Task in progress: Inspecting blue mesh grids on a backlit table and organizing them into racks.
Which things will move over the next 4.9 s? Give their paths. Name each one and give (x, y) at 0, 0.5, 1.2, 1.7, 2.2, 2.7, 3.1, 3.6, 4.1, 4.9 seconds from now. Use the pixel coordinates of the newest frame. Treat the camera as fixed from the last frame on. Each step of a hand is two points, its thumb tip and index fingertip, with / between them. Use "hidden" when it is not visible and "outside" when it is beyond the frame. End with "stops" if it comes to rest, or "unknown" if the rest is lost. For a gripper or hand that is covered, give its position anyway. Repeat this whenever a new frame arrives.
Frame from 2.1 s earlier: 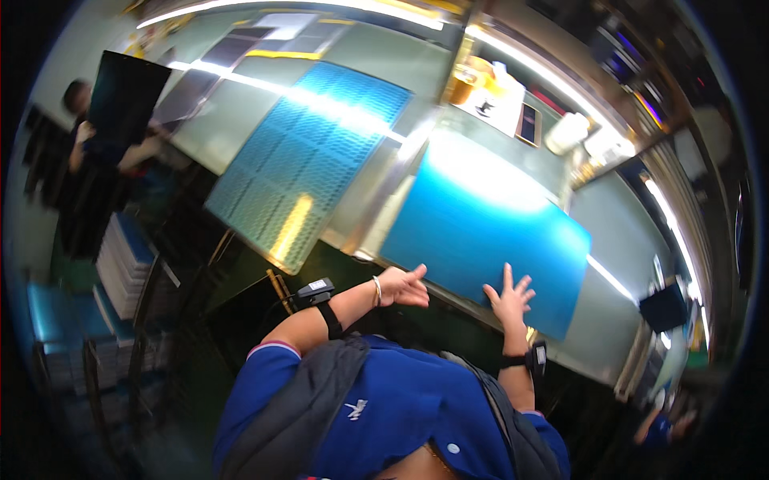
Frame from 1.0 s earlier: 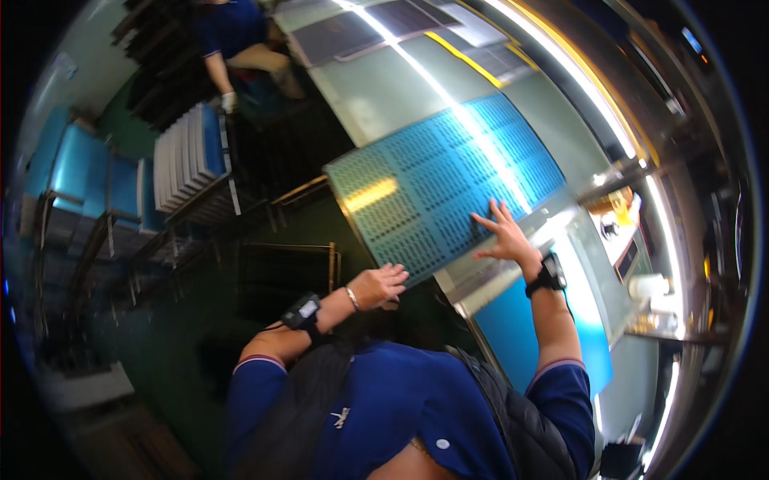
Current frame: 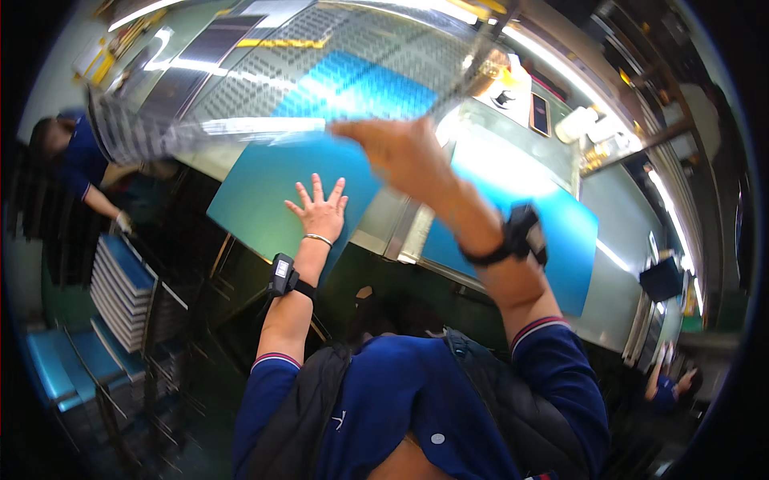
blue rectangular board: (517, 222) (517, 222) (517, 222) (517, 222) (517, 222) (517, 222) (517, 222) (517, 222) (517, 222) (529, 261)
clear film with black dash pattern: (306, 78) (476, 263) (518, 247) (514, 246) (516, 247) (541, 241) (535, 237) (537, 231) (527, 244) (501, 263)
left hand: (343, 199)/(341, 183) (363, 291)/(369, 287) (422, 248)/(434, 221) (421, 262)/(437, 225) (418, 263)/(433, 227) (409, 260)/(424, 225) (409, 263)/(419, 227) (411, 265)/(418, 230) (459, 157)/(451, 136) (450, 195)/(444, 165)
right hand: (359, 144)/(338, 129) (455, 339)/(468, 315) (579, 314)/(583, 309) (580, 315)/(585, 308) (579, 316)/(585, 309) (606, 251)/(599, 247) (590, 231)/(591, 226) (587, 232)/(590, 227) (577, 254)/(592, 241) (554, 262)/(560, 245)

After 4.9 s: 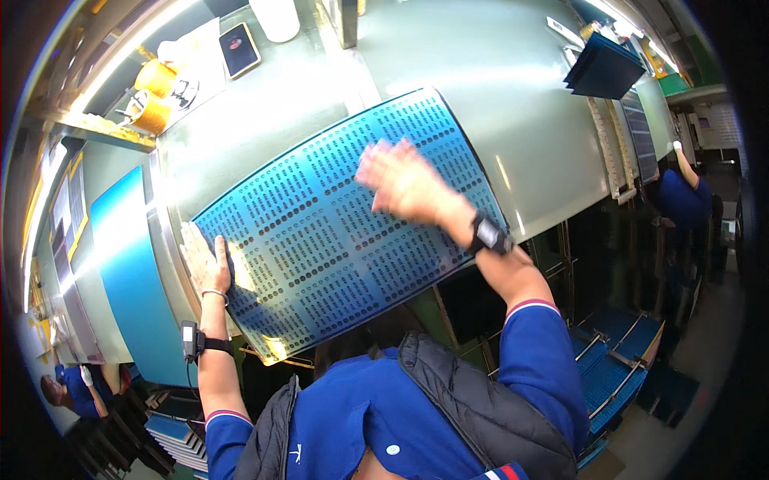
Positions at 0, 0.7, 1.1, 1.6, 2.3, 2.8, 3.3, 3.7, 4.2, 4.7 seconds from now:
blue rectangular board: (132, 282) (132, 282) (132, 282) (143, 289) (166, 337) (172, 331) (184, 316) (258, 432) outside (394, 455)
blue rectangular board: (342, 228) (344, 222) (171, 260) (296, 201) (265, 273) stops
clear film with black triangle pattern: hidden hidden hidden hidden (160, 359) (166, 353) (162, 352) (155, 236) (164, 236) (161, 251)
left hand: (220, 239)/(190, 224) (252, 350)/(254, 337) (89, 273)/(79, 279) (204, 370)/(187, 359) (237, 393)/(236, 382) (226, 388)/(227, 381) (192, 378)/(189, 368) (288, 467)/(283, 465) outside (400, 445)/(398, 448)
right hand: (389, 190)/(383, 160) (512, 227)/(523, 206) (504, 222)/(538, 211) (279, 251)/(270, 226) (222, 381)/(202, 365) (241, 370)/(223, 351) (198, 346)/(203, 342) (170, 157)/(170, 149) (187, 180)/(188, 170) (186, 177)/(185, 183)

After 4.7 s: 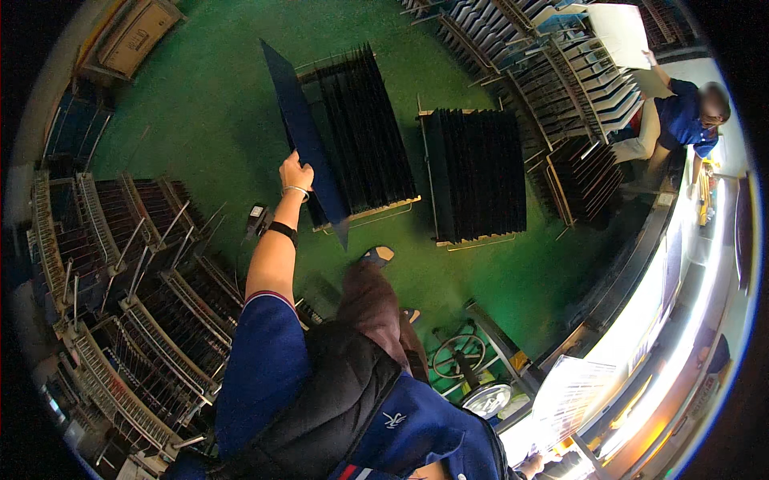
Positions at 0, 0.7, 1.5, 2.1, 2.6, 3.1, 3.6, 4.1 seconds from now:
clear film with black triangle pattern: (574, 396) (575, 399) (557, 403) (552, 428) outside (473, 456) stops
left hand: (304, 166)/(303, 151) (312, 148)/(311, 137) (327, 152)/(307, 141) (523, 401)/(561, 402) (550, 476)/(546, 473) (531, 417)/(536, 422) (530, 407)/(531, 423) (529, 409)/(530, 425)
right hand: (538, 466)/(542, 456) (537, 471)/(542, 461) (524, 473)/(532, 462) (513, 473)/(514, 472) outside outside outside outside

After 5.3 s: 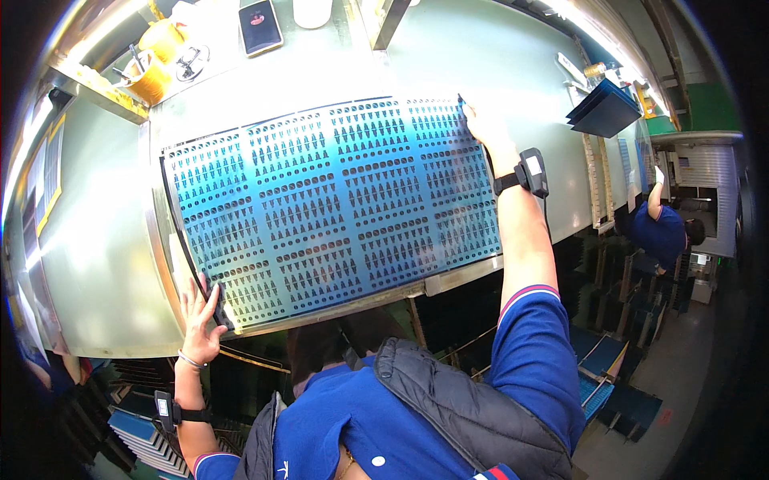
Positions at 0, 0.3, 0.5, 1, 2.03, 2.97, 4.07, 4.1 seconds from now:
blue rectangular board: (336, 210) (336, 210) (336, 210) (336, 210) (336, 210) (327, 237) hidden hidden
clear film with black triangle pattern: (336, 210) (331, 207) (338, 205) (350, 207) (339, 208) (337, 263) hidden hidden
left hand: (219, 332)/(216, 286) (221, 332)/(208, 293) (236, 312)/(217, 281) (201, 173)/(186, 155) (196, 181)/(176, 164) (175, 334)/(177, 323) (130, 419)/(109, 409) (133, 415)/(112, 405)
right hand: (467, 106)/(465, 93) (451, 104)/(458, 94) (455, 112)/(464, 97) (453, 163)/(475, 123) (447, 121)/(463, 100) (482, 256)/(471, 252) unknown

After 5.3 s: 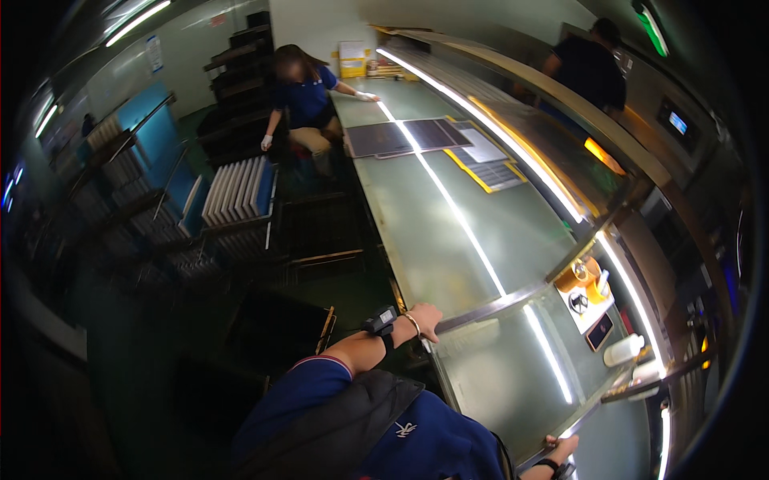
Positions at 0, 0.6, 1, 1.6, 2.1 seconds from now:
left hand: (433, 342)/(430, 325) (430, 351)/(438, 324) (422, 345)/(435, 314) (428, 342)/(427, 326) (454, 353)/(459, 333)
right hand: (553, 439)/(565, 441) (534, 387)/(557, 377) (512, 354)/(535, 338) (506, 398)/(536, 388) (523, 438)/(540, 444)

